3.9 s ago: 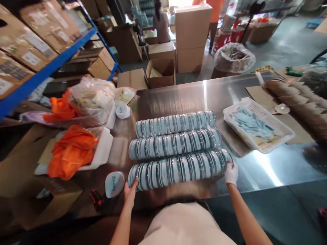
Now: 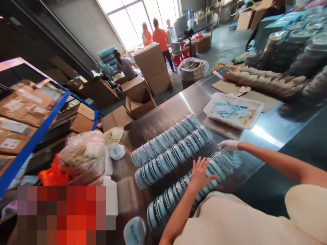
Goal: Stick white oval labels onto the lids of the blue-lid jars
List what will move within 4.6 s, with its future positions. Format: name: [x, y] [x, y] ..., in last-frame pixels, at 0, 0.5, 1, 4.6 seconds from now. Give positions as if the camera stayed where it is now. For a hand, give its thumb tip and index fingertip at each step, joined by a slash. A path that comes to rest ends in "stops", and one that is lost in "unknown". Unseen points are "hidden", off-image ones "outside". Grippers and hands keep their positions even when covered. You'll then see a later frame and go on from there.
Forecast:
row of clear jars with blue lids: [193, 187] [190, 192] [188, 194] [192, 192]
left hand: [210, 176]/[205, 160] [224, 183]/[217, 163] [227, 175]/[216, 159] [214, 183]/[201, 168]

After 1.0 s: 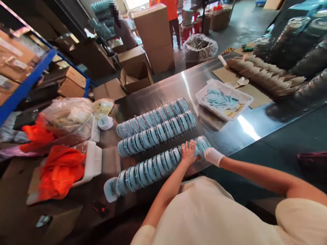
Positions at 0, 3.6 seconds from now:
left hand: [200, 155]/[195, 141] [186, 160]/[179, 146]
right hand: [205, 153]/[205, 154] [189, 167]/[189, 168]

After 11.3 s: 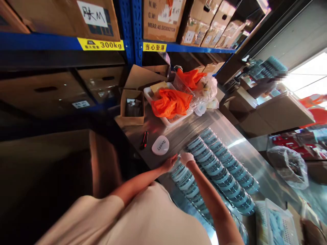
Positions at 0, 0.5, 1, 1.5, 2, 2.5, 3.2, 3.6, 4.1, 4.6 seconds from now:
stack of white oval labels: [160, 145] [160, 145] [160, 145] [162, 145] [163, 146] [163, 146] [188, 165] [204, 218] outside [220, 241]
left hand: [176, 157]/[178, 154] [177, 156]/[178, 155] [177, 154]/[172, 147] [164, 155]/[161, 137] [164, 156]/[161, 137] [164, 155]/[161, 136] [187, 177]/[181, 149] [208, 206]/[207, 196] outside/[214, 243] [226, 230]/[218, 219]

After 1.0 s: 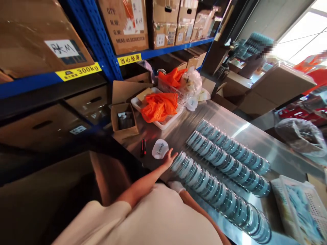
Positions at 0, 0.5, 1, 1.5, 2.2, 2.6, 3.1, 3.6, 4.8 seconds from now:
stack of white oval labels: [160, 149] [162, 148] [162, 149] [163, 149] [187, 160] [212, 207] outside [238, 228] [238, 217]
white oval label: hidden hidden hidden hidden hidden hidden outside [278, 243] hidden
left hand: [177, 154]/[172, 148] [167, 158]/[159, 142] [166, 158]/[160, 141] [166, 157]/[158, 140] [190, 173]/[178, 148] [214, 196]/[213, 186] [238, 240]/[232, 231] [242, 216]/[233, 207] [241, 206]/[232, 201]
right hand: [163, 182]/[164, 183] [217, 182]/[218, 179] [217, 182]/[217, 179] [217, 182]/[217, 179] [201, 177]/[205, 168] [225, 214]/[217, 204] outside outside unknown

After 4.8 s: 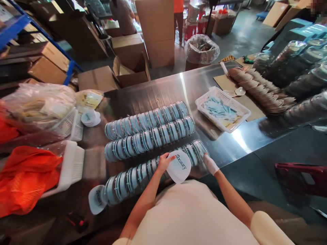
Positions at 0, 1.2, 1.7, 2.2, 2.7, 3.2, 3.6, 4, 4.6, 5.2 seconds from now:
stack of white oval labels: [179, 166] [175, 165] [175, 166] [175, 166] [167, 185] [161, 177] [161, 174] [161, 175] [156, 187] [154, 187]
white oval label: hidden hidden hidden hidden [177, 174] [188, 161] [186, 158] hidden hidden hidden
white oval label: hidden hidden hidden hidden hidden hidden hidden hidden [163, 177] [177, 161]
left hand: [176, 156]/[174, 157] [172, 158]/[170, 156] [171, 158]/[170, 156] [172, 158]/[171, 157] [170, 168]/[169, 168] [159, 168]/[160, 163] [158, 166]/[160, 161] [159, 165]/[160, 162] [157, 171]/[158, 170] [152, 176]/[155, 171]

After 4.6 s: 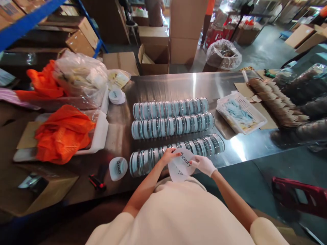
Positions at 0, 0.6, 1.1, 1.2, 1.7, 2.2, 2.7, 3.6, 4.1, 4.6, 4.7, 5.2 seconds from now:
stack of white oval labels: [178, 168] [177, 167] [176, 163] [177, 164] [175, 164] [174, 167] [174, 167] [164, 158] [165, 159] [162, 167] [161, 169] [154, 164]
white oval label: [185, 161] [200, 150] [197, 150] [195, 153] hidden hidden hidden hidden hidden hidden hidden hidden
white oval label: hidden hidden hidden hidden hidden [180, 161] [193, 152] [186, 151] hidden hidden hidden hidden
white oval label: hidden hidden hidden hidden hidden hidden hidden hidden hidden [169, 159] [170, 162] [182, 155]
left hand: [182, 154]/[179, 154] [178, 157]/[177, 154] [174, 151]/[172, 153] [175, 152]/[173, 153] [174, 152]/[172, 153] [177, 152]/[173, 154] [172, 159]/[173, 154] [160, 150]/[160, 148] [162, 151]/[161, 149] [162, 151]/[162, 152] [162, 154]/[162, 155] [150, 154]/[153, 153]
right hand: [192, 160]/[193, 162] [204, 149]/[204, 152] [201, 152]/[201, 155] [197, 154]/[197, 157] [196, 155]/[194, 153] [187, 152]/[188, 156] [201, 152]/[200, 151] [188, 148]/[188, 149] [186, 151]/[184, 151] [177, 154]/[177, 154] [180, 157]/[179, 157] [187, 154]/[186, 156]

